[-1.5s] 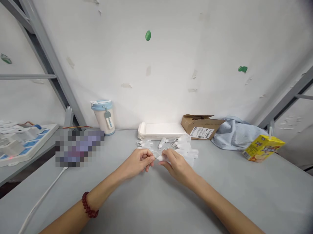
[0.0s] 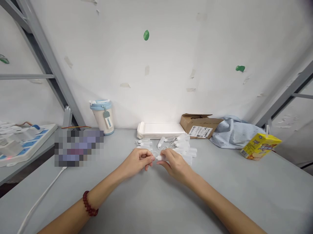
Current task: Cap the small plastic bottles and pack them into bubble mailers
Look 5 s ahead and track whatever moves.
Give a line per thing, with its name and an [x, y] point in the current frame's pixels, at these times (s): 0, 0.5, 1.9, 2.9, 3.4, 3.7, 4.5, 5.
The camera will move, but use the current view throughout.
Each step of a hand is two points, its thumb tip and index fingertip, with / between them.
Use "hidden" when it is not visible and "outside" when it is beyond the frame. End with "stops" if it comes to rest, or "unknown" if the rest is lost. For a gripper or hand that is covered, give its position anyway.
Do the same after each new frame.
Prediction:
small translucent plastic dropper bottle: [161, 158] [161, 159] [149, 156] stops
small translucent plastic dropper bottle: hidden hidden [172, 155] [172, 153] [167, 151] [163, 153] stops
left hand: [156, 157]/[153, 164] [157, 157]/[154, 165] [139, 143]/[138, 143] [142, 143]/[141, 142] [152, 153]/[153, 146] [155, 156]/[156, 162] [155, 153]/[154, 159] [155, 153]/[154, 162]
right hand: [159, 161]/[161, 159] [159, 162]/[160, 159] [174, 157]/[168, 153] [175, 153]/[168, 149] [170, 154]/[162, 149] [171, 158]/[161, 150] [167, 157]/[160, 153] [167, 158]/[159, 154]

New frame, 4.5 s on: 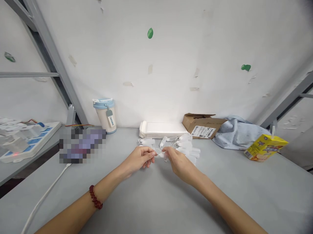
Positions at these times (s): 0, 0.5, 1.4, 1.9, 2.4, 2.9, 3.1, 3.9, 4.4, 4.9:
small translucent plastic dropper bottle: [164, 155] [165, 155] [164, 157] [165, 157] [163, 152] [162, 154] [162, 154] [162, 155] [162, 155] [154, 149]
left hand: [158, 152]/[157, 158] [157, 152]/[156, 161] [158, 156]/[155, 164] [159, 156]/[157, 163] [155, 149]/[154, 157] [156, 153]/[152, 160] [156, 152]/[152, 160] [157, 154]/[153, 161] [158, 155]/[155, 163] [151, 147]/[147, 153]

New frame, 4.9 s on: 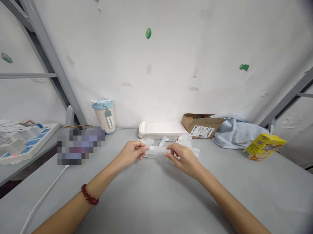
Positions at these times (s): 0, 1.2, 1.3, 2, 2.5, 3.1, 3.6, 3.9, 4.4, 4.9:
small translucent plastic dropper bottle: [154, 150] [155, 163] stops
small translucent plastic dropper bottle: hidden [176, 165] [175, 164] [169, 157] [169, 158] [170, 157] [170, 157] [169, 157] [167, 160] [167, 160]
left hand: [150, 147]/[146, 154] [144, 144]/[139, 152] [144, 144]/[139, 152] [158, 160]/[157, 167] [158, 157]/[155, 165] [160, 160]/[158, 163] [158, 157]/[156, 165] stops
right hand: [167, 154]/[167, 151] [176, 169]/[177, 166] [175, 166]/[176, 165] [166, 158]/[168, 157] [166, 159]/[167, 158] [168, 158]/[168, 156] [167, 158]/[167, 157] [167, 159]/[167, 158] [165, 162]/[165, 160] [165, 162]/[165, 161]

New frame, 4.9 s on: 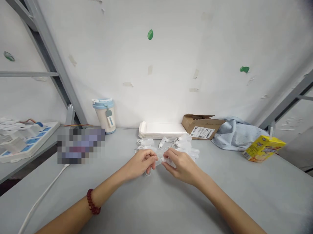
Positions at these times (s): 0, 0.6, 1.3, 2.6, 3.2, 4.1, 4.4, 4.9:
small translucent plastic dropper bottle: [167, 161] [167, 160] [167, 160] [163, 160] [163, 153] [162, 156] [162, 154] [163, 153]
left hand: [158, 157]/[156, 164] [157, 155]/[156, 163] [157, 157]/[156, 164] [159, 155]/[157, 161] [155, 150]/[154, 154] [157, 153]/[154, 158] [156, 150]/[153, 158] [155, 149]/[152, 156]
right hand: [165, 162]/[165, 161] [165, 162]/[165, 161] [165, 162]/[165, 161] [162, 161]/[161, 161] [163, 157]/[161, 153] [163, 160]/[160, 156] [163, 159]/[160, 154] [164, 157]/[161, 152]

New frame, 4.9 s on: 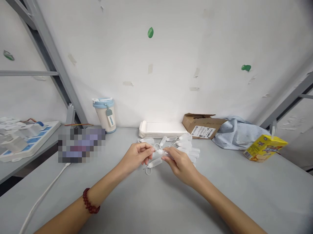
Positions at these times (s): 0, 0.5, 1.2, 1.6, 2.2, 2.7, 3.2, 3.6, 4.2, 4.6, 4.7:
small translucent plastic dropper bottle: [155, 162] [155, 162] [160, 167] [157, 163] [155, 172] stops
small translucent plastic dropper bottle: [163, 153] [162, 155] [156, 157] [153, 158] stops
small translucent plastic dropper bottle: [163, 141] [163, 141] [163, 141] [163, 141] [163, 141] [163, 144] [162, 152] [160, 167] [163, 152] stops
left hand: [156, 149]/[153, 156] [157, 153]/[155, 159] [152, 174]/[149, 180] [148, 171]/[142, 175] [150, 152]/[140, 159] [150, 147]/[143, 157] [152, 150]/[146, 160] [164, 164]/[163, 168] [155, 146]/[156, 151] [152, 143]/[153, 148] [153, 143]/[153, 148]
right hand: [164, 157]/[162, 152] [164, 158]/[161, 154] [164, 168]/[163, 165] [167, 160]/[166, 157] [165, 158]/[161, 154] [167, 157]/[166, 159] [168, 151]/[167, 152] [165, 156]/[169, 155] [162, 156]/[159, 151] stops

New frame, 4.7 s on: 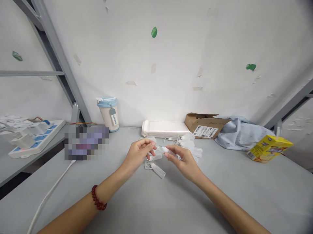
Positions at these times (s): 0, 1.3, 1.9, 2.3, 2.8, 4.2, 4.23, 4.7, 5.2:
small translucent plastic dropper bottle: [168, 151] [167, 152] [167, 153] [167, 154] [166, 152] [165, 156] [165, 155] [165, 155] [149, 142]
left hand: [156, 142]/[156, 147] [159, 149]/[160, 147] [158, 148]/[159, 149] [160, 151]/[160, 153] [158, 147]/[161, 149] [161, 153]/[160, 159] [161, 153]/[160, 159] [159, 154]/[159, 158] [147, 142]/[146, 146]
right hand: [166, 153]/[162, 150] [166, 154]/[162, 150] [166, 154]/[162, 152] [167, 156]/[163, 153] [168, 155]/[164, 151] [168, 158]/[163, 154] [168, 158]/[163, 154] [166, 158]/[163, 155] [181, 143]/[178, 140]

